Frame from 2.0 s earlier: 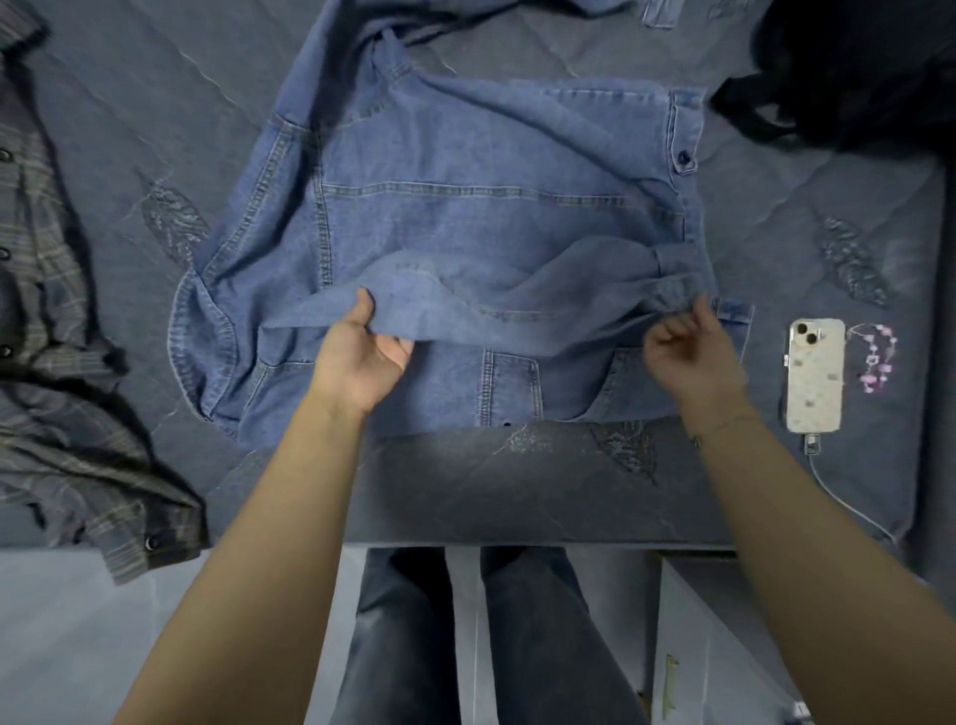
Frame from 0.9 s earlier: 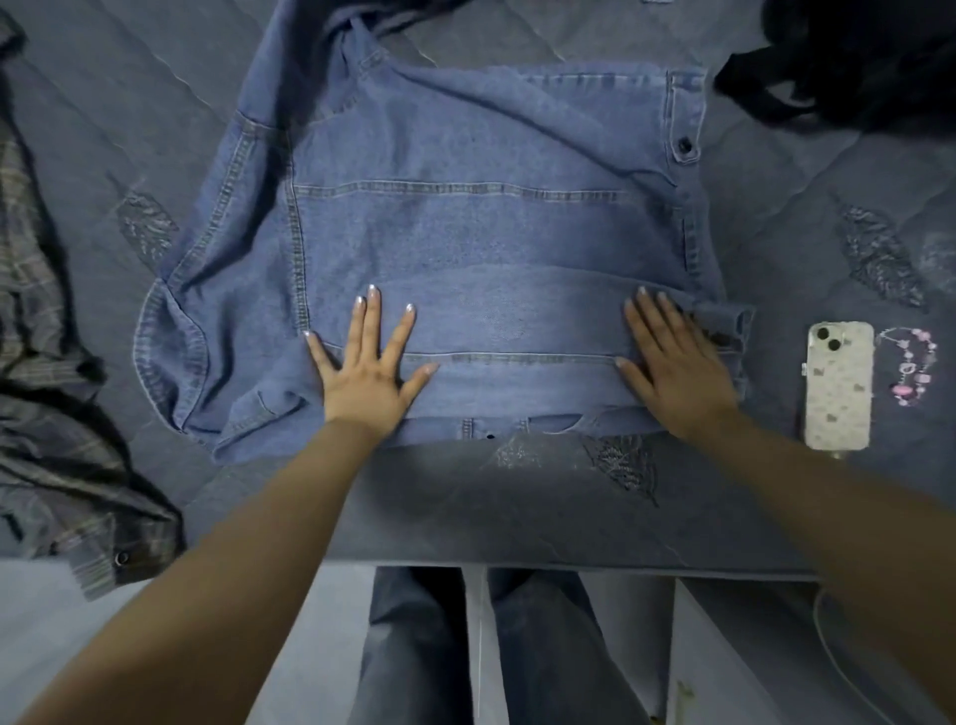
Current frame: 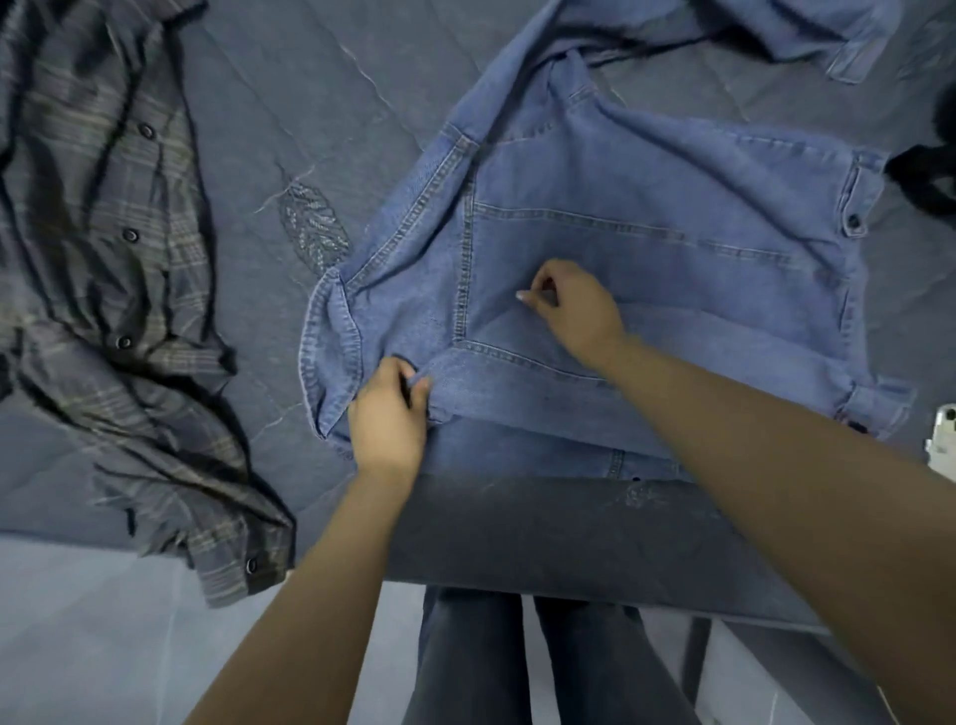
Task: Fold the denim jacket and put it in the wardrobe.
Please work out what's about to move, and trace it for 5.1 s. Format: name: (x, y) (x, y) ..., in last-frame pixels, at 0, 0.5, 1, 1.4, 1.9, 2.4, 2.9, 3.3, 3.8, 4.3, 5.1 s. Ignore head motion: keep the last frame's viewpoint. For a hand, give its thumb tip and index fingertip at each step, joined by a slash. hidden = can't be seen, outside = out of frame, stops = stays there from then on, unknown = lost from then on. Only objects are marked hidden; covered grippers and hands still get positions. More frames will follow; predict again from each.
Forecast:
blue denim jacket: (597, 292) (597, 293) (612, 284) (627, 288) (682, 287) (611, 334) (600, 345) (617, 333) (622, 367) (602, 369) (601, 382)
left hand: (423, 376)/(413, 382) (521, 374)/(518, 328) (666, 151)/(667, 101) (632, 177)/(620, 87) (710, 184)/(682, 190) (667, 380)/(682, 352) (683, 368)/(694, 326) (555, 295)/(566, 236) (441, 366)/(427, 370) (488, 459)/(535, 376) (475, 332)/(449, 342)
right hand: (520, 294)/(538, 299) (647, 369)/(652, 329) (784, 183)/(815, 139) (836, 127)/(849, 162) (913, 289)/(920, 259) (827, 388)/(812, 367) (775, 303)/(776, 280) (735, 163)/(722, 176) (739, 396)/(741, 394) (775, 411)/(778, 432) (778, 383)/(770, 361)

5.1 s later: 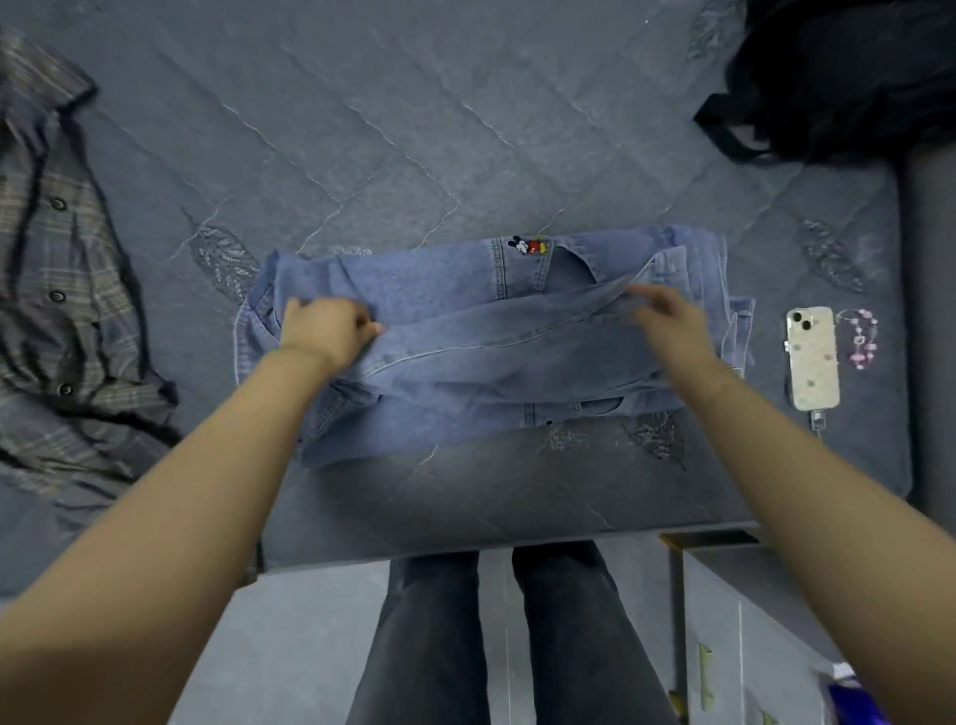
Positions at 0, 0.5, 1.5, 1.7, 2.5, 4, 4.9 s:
blue denim jacket: (493, 341) (499, 333) (497, 331) (499, 329) (502, 338) (508, 332) (514, 329)
left hand: (379, 320)/(360, 333) (492, 412)/(435, 410) (429, 379)/(418, 399) (428, 368)/(402, 390) (425, 386)/(418, 401) (301, 256)/(291, 243) (674, 270)/(668, 230)
right hand: (631, 312)/(626, 296) (665, 329)/(688, 299) (713, 312)/(694, 295) (707, 292)/(719, 301) (707, 316)/(729, 309) (599, 301)/(606, 256) (748, 381)/(727, 394)

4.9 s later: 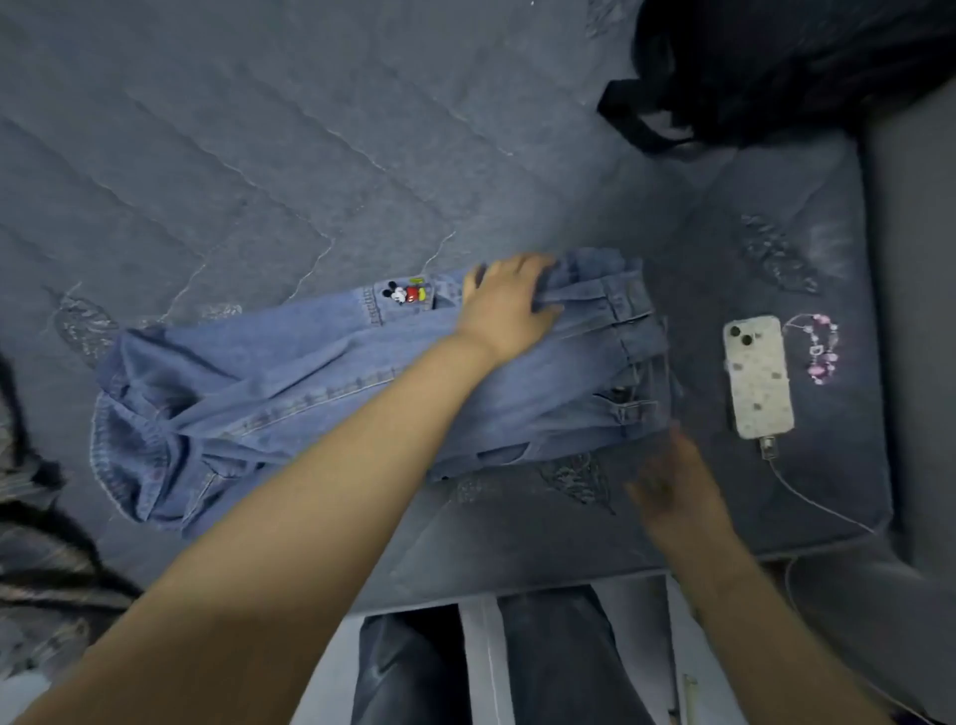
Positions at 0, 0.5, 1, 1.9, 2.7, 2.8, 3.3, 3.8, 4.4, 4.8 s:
blue denim jacket: (381, 389) (441, 381) (151, 457) (260, 409) (172, 549) (249, 513) (301, 483) (287, 506) (291, 505) (271, 516)
left hand: (558, 304)/(552, 256) (613, 278)/(594, 266) (222, 346)/(267, 301) (153, 402)/(181, 359) (18, 337)/outside (85, 333)/(111, 401) (183, 543)/(185, 564) (162, 532)/(147, 507) (233, 387)/(236, 393) (181, 402)/(215, 402)
right hand: (662, 421)/(651, 429) (637, 392)/(629, 380) (256, 540)/(256, 542) (237, 520)/(197, 467) (267, 494)/(294, 453) (360, 452)/(373, 431) (375, 578)/(383, 580) (379, 586)/(402, 562) (392, 378)/(399, 406) (398, 392)/(395, 417)

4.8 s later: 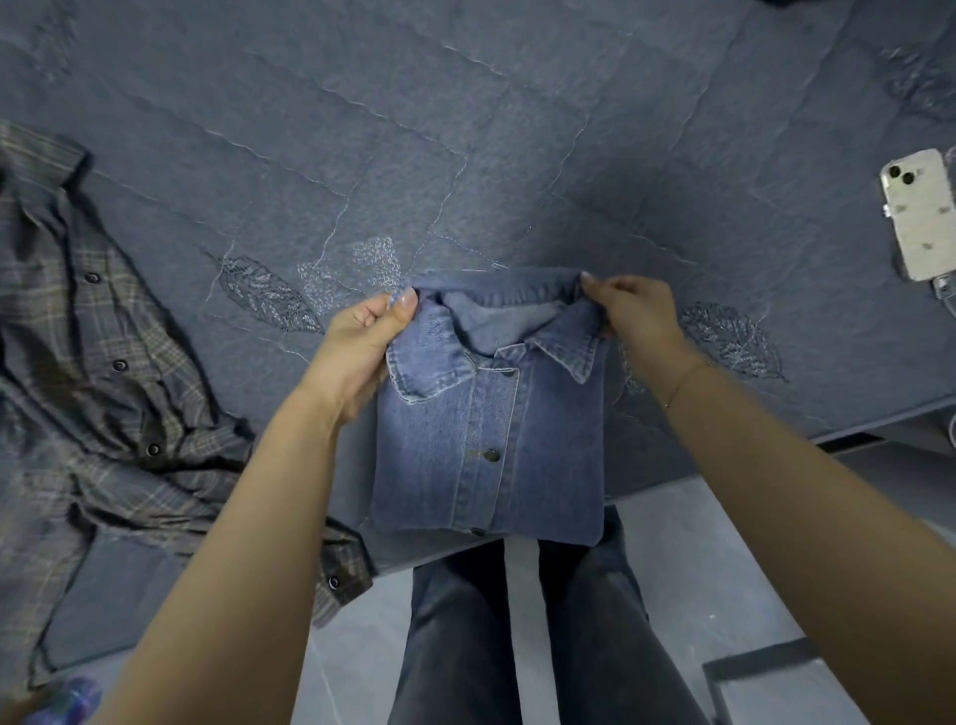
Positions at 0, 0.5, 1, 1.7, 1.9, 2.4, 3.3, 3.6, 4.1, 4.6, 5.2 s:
blue denim jacket: (493, 407) (503, 409) (499, 411) (501, 429) (517, 503) hidden hidden hidden hidden hidden hidden
left hand: (414, 295)/(430, 301) (455, 323)/(395, 281) (484, 331)/(476, 290) (465, 455)/(458, 427) (468, 497)/(469, 456) unknown
right hand: (581, 277)/(586, 299) (585, 319)/(609, 284) (534, 352)/(553, 301) (533, 435)/(558, 389) (572, 480)/(604, 420) unknown

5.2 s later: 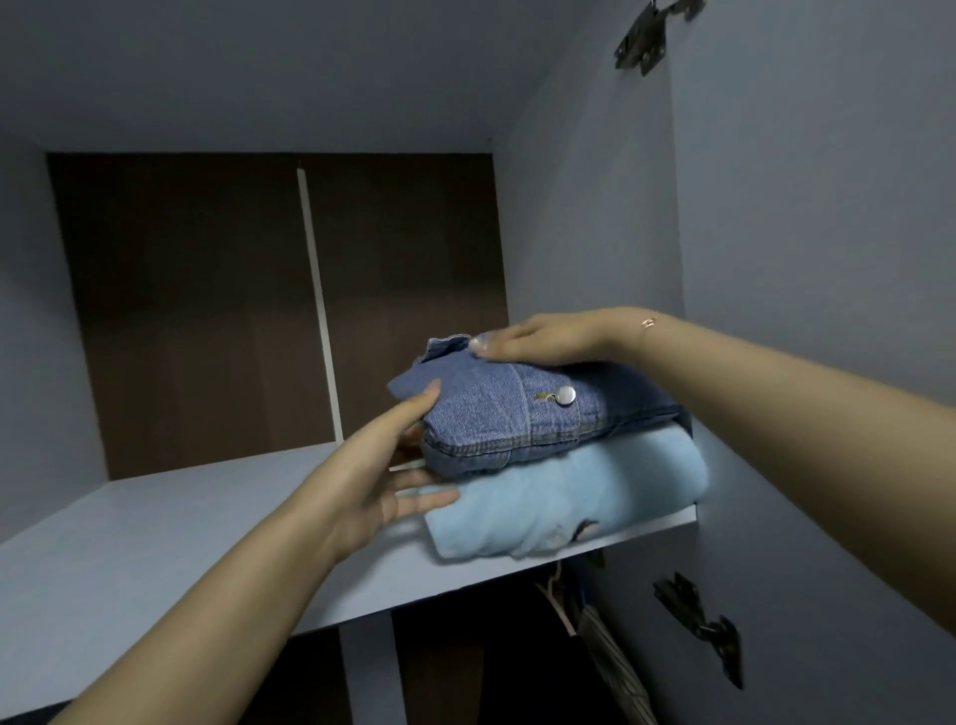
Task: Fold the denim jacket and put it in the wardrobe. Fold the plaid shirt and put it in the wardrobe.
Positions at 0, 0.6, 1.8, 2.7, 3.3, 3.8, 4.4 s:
blue denim jacket: (530, 404) (516, 430) (505, 511) hidden hidden hidden hidden
left hand: (444, 391)/(457, 411) (463, 480)/(481, 481) outside unknown
right hand: (464, 343)/(469, 362) (465, 401)/(459, 390) unknown

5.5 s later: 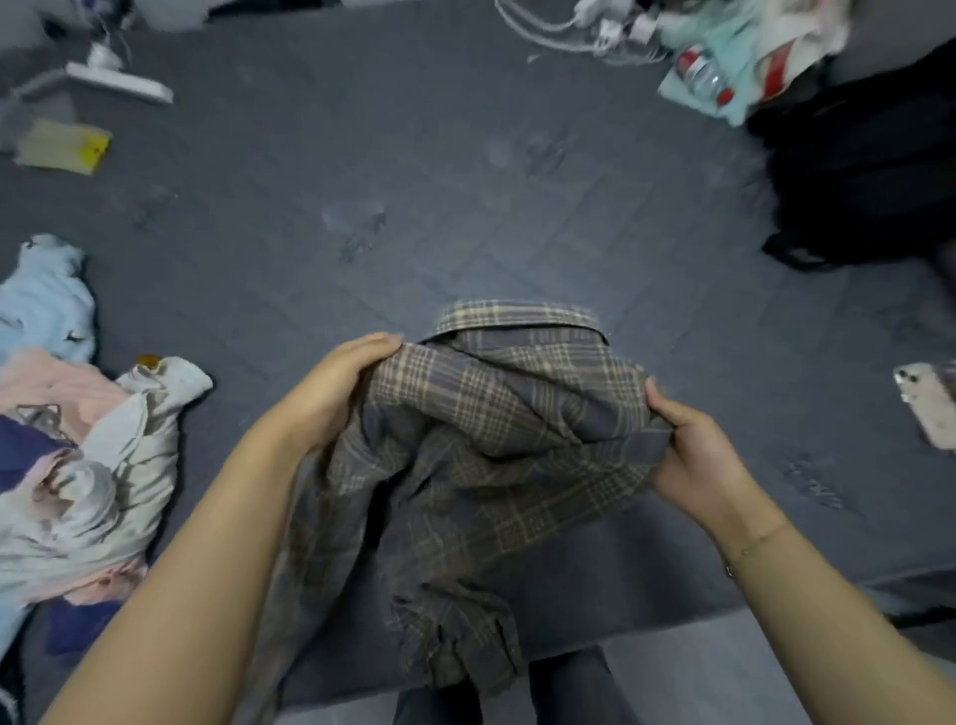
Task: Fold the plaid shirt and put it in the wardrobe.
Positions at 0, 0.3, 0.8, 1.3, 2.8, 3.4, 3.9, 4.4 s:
gray plaid shirt: (478, 463) (657, 458) hidden hidden hidden hidden (842, 396) (488, 462)
left hand: (405, 345)/(415, 352) (538, 356)/(523, 387) unknown
right hand: (642, 382)/(602, 375) outside unknown

